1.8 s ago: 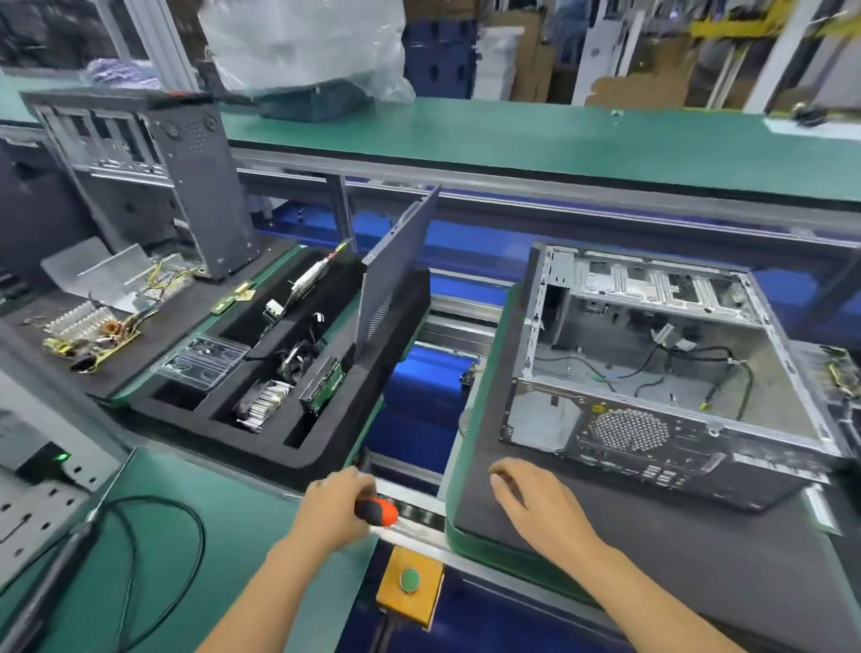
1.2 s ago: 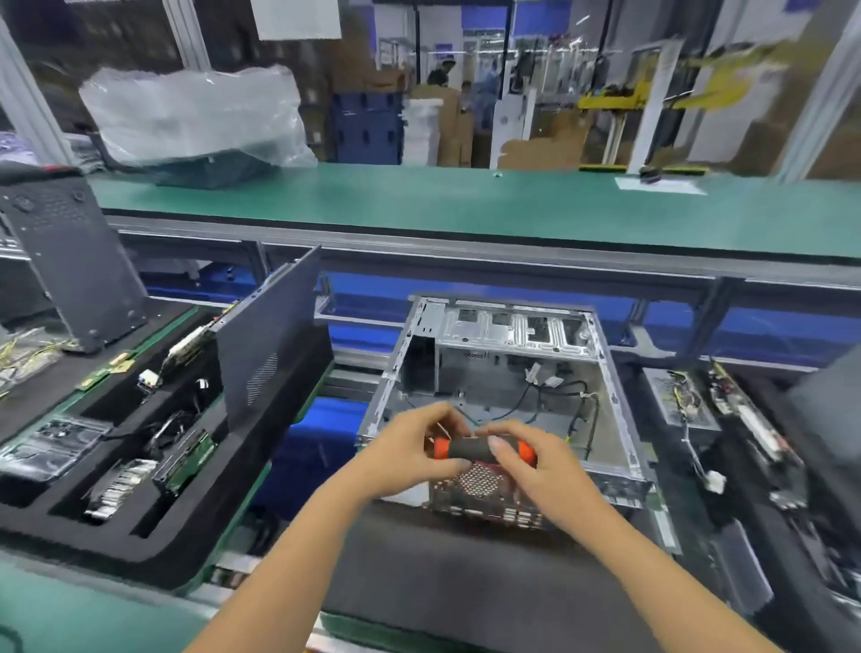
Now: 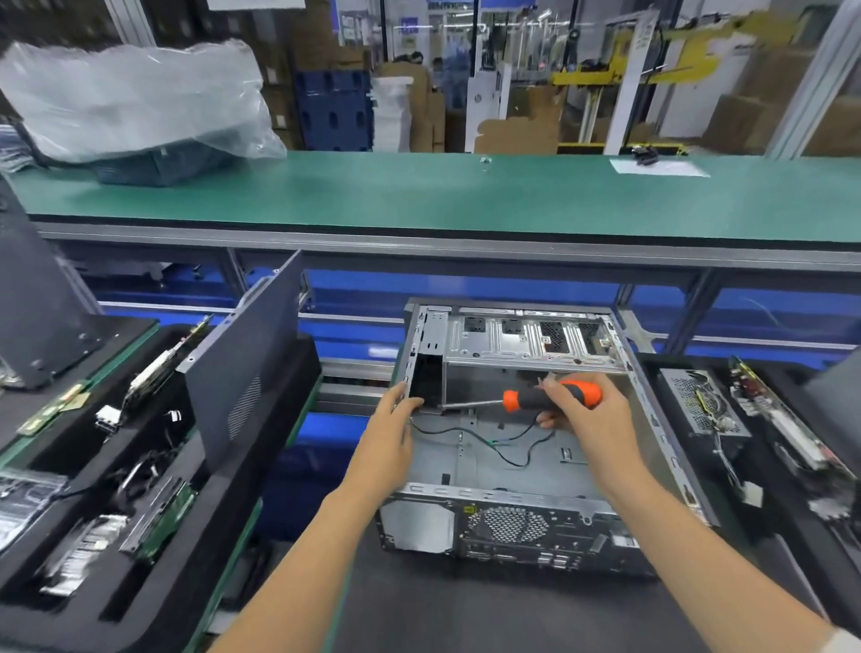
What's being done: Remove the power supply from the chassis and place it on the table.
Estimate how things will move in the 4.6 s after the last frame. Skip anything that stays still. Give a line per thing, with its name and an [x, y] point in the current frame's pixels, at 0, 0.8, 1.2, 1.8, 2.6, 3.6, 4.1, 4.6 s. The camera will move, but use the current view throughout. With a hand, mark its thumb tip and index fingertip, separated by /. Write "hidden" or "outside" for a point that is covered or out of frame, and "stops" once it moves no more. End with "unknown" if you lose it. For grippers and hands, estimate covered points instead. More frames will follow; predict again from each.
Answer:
orange and black screwdriver: [525, 399] [659, 398] [640, 374] [686, 312] [653, 349] [717, 409] [725, 396] [817, 401]
open computer chassis: [531, 431] [523, 438] [519, 433] [535, 331] [521, 312] stops
gray power supply box with wires: [702, 411] [702, 411] [702, 411] [702, 411] [702, 411] [700, 399] [713, 420] [774, 424]
left hand: [402, 423]/[421, 397] [411, 396]/[410, 385] [414, 376]/[413, 374] [416, 305]/[416, 292] [415, 349]/[414, 322] [476, 384]/[476, 406] [492, 368]/[503, 381] [560, 398]/[568, 422]
right hand: [545, 383]/[558, 385] [632, 403]/[658, 403] [620, 392]/[649, 387] [657, 325]/[677, 339] [632, 357]/[640, 358] [680, 414]/[726, 427] [696, 404]/[729, 409] [766, 415]/[831, 415]

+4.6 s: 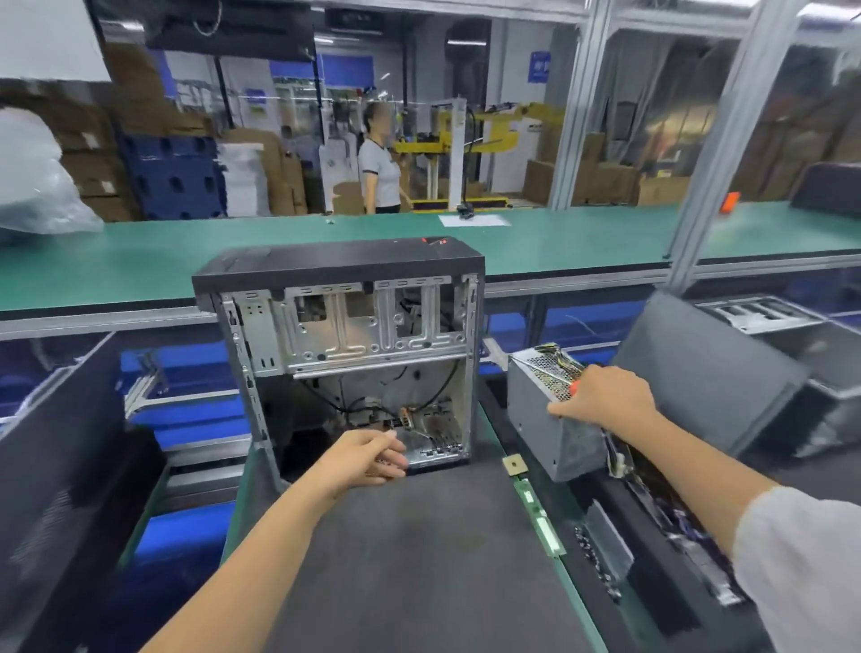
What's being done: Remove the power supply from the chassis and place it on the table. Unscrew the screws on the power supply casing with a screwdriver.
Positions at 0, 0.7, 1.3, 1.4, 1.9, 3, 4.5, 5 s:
orange and black screwdriver: [574, 388] [387, 556] [421, 521] [415, 510] [402, 456] [375, 457] [359, 456] [358, 459]
gray power supply box with wires: [556, 412] [377, 569] [377, 582] [385, 575] [390, 566] [406, 557] stops
left hand: [395, 430]/[406, 450] [342, 498]/[370, 538] [343, 583]/[340, 532] [350, 569]/[349, 514] [361, 576]/[312, 557] [350, 532]/[346, 517] [348, 523]/[351, 505] [348, 524]/[356, 503]
right hand: [547, 406]/[585, 396] [371, 560]/[400, 554] [423, 538]/[419, 525] [413, 523]/[426, 511] [402, 458]/[409, 453] [377, 441]/[392, 431] [353, 433]/[367, 423] [354, 435]/[366, 426]

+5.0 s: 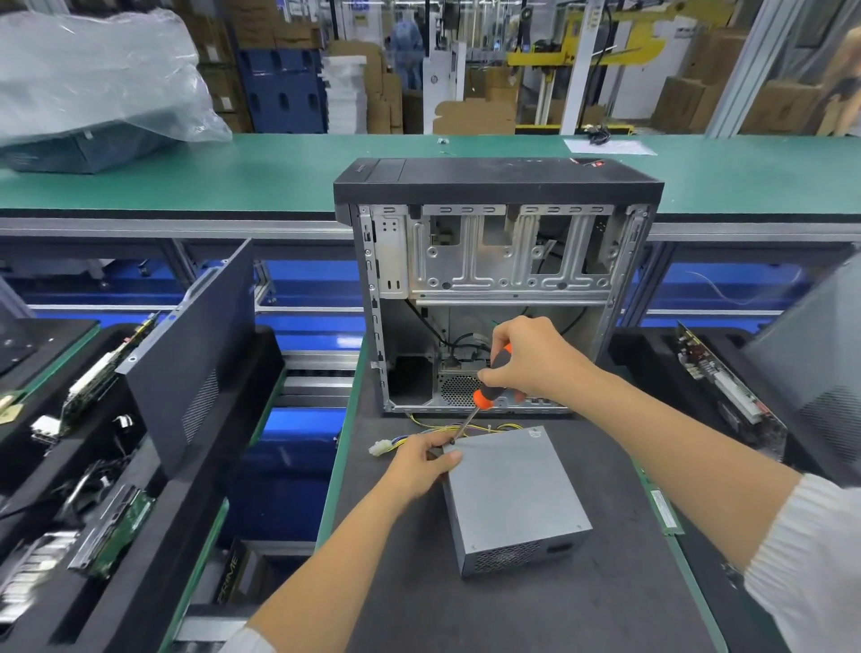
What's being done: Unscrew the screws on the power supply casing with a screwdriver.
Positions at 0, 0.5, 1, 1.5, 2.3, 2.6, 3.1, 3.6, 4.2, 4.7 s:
orange and black screwdriver: [484, 397] [467, 400] [461, 394] [468, 388] [466, 387] [473, 391] [468, 382] [465, 386] [538, 355] [567, 368]
left hand: [457, 455]/[464, 437] [460, 453]/[458, 427] [458, 406]/[466, 406] [476, 403]/[465, 407] [467, 401]/[473, 403] [477, 406]/[469, 407] [471, 407]/[475, 404] [459, 442]/[457, 440] [442, 437]/[456, 424] [490, 402]/[496, 407]
right hand: [482, 372]/[495, 365] [441, 357]/[481, 354] [436, 384]/[463, 357] [433, 358]/[483, 346] [468, 364]/[445, 356] [444, 346]/[468, 346] [469, 351]/[458, 348] [466, 377]/[440, 355] [520, 337]/[521, 314] [551, 351]/[555, 327]

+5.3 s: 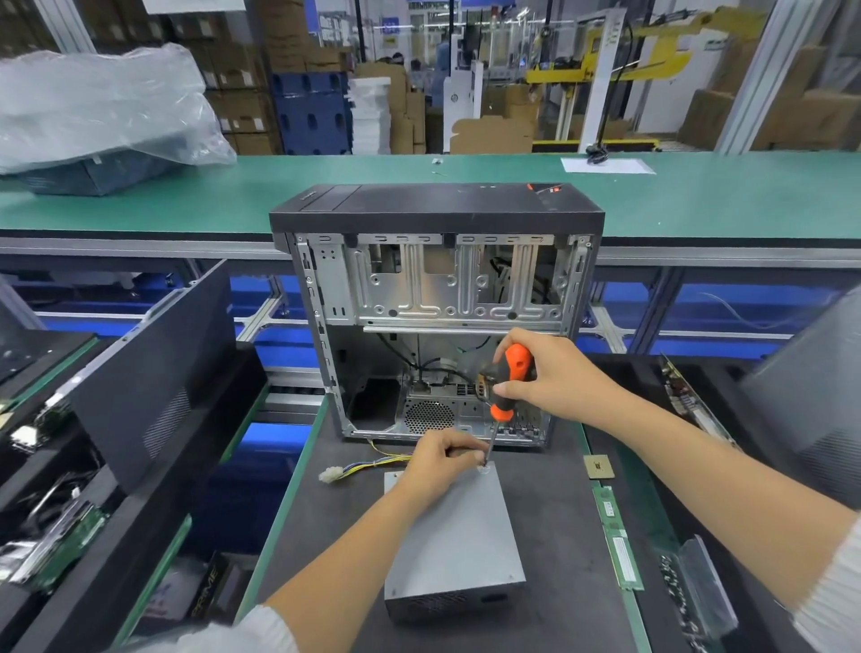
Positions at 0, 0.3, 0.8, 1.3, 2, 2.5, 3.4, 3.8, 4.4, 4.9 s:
left hand: [481, 455]/[487, 448] [480, 454]/[487, 447] [481, 452]/[483, 444] [490, 442]/[495, 436] [496, 440]/[500, 455] [499, 442]/[498, 461] [498, 431]/[497, 450] [500, 423]/[502, 440] [510, 419]/[483, 438] [515, 425]/[501, 433]
right hand: [492, 387]/[495, 363] [490, 384]/[495, 362] [484, 388]/[499, 370] [510, 384]/[507, 372] [457, 383]/[496, 366] [489, 382]/[500, 377] [468, 402]/[473, 362] [460, 393]/[470, 359] [506, 394]/[479, 373] [467, 396]/[497, 358]

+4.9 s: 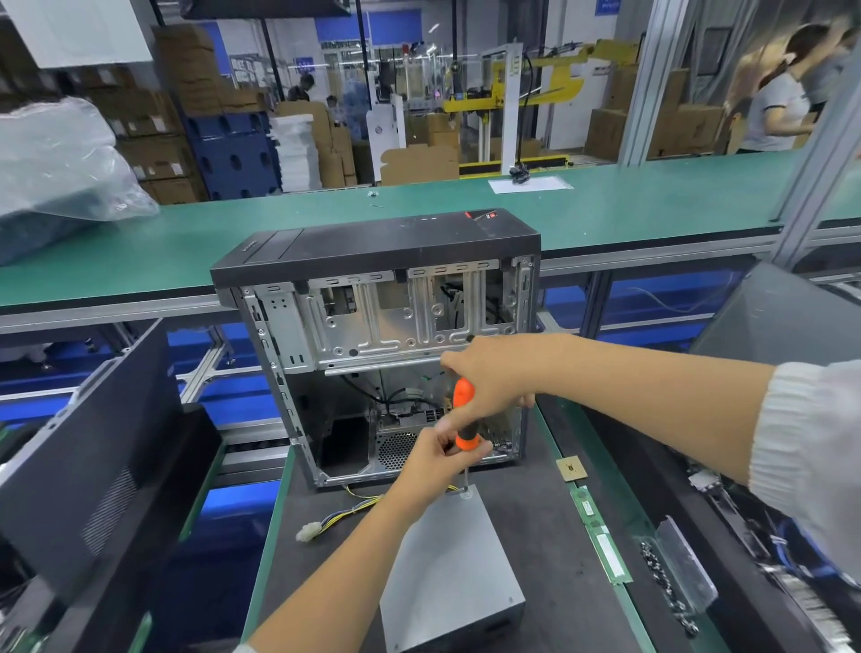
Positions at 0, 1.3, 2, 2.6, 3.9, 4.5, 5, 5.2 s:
orange and black screwdriver: [467, 435] [474, 405] [532, 524] [534, 530] [528, 548] [514, 552] [518, 545] [526, 553]
left hand: [490, 445]/[478, 455] [463, 461]/[461, 491] [508, 582]/[521, 584] [519, 583]/[519, 577] [518, 584]/[522, 587] [529, 592]/[525, 595] [542, 562]/[547, 575] [540, 564]/[543, 563]
right hand: [442, 426]/[463, 382] [466, 371]/[474, 359] [509, 470]/[540, 472] [515, 490]/[542, 489] [545, 559]/[498, 518] [469, 550]/[505, 511] [495, 508]/[521, 473] [518, 555]/[489, 480]

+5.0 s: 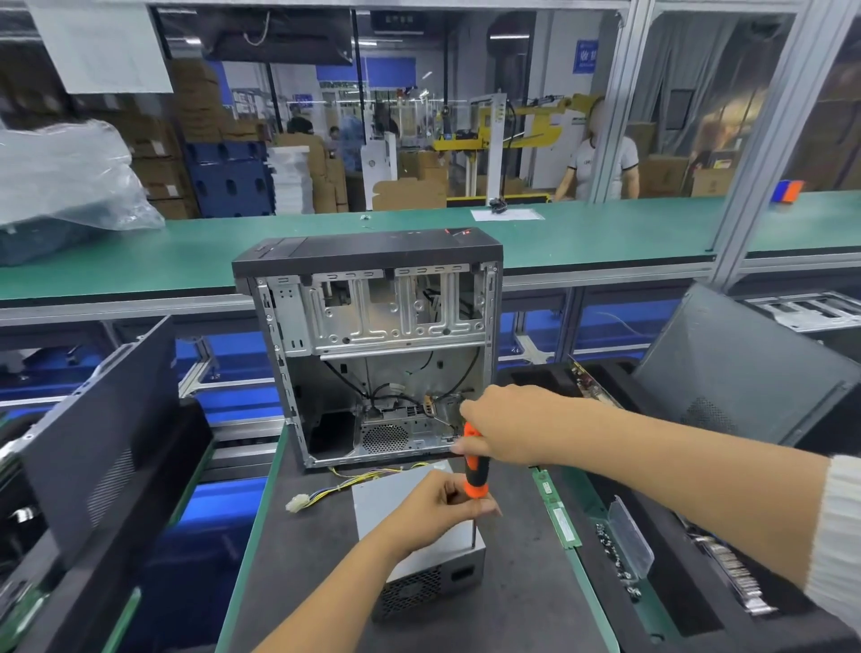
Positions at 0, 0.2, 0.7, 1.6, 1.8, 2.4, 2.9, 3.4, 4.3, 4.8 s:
orange and black screwdriver: [476, 483] [482, 488] [477, 482] [474, 476] [478, 478] [482, 485] [480, 481] [483, 443] [383, 508] [385, 507]
left hand: [496, 502]/[500, 514] [494, 503]/[498, 504] [495, 499]/[497, 500] [491, 497]/[493, 496] [493, 498]/[497, 499] [498, 505]/[499, 499] [496, 504]/[491, 502] [479, 524]/[475, 528] [373, 563]/[377, 564] [377, 575]/[379, 573]
right hand: [457, 445]/[479, 424] [472, 477]/[453, 427] [446, 445]/[483, 423] [471, 467]/[441, 430] [457, 437]/[475, 424] [446, 462]/[474, 425] [481, 450]/[471, 437] [485, 405]/[479, 395] [376, 472]/[380, 461] [375, 475]/[379, 463]

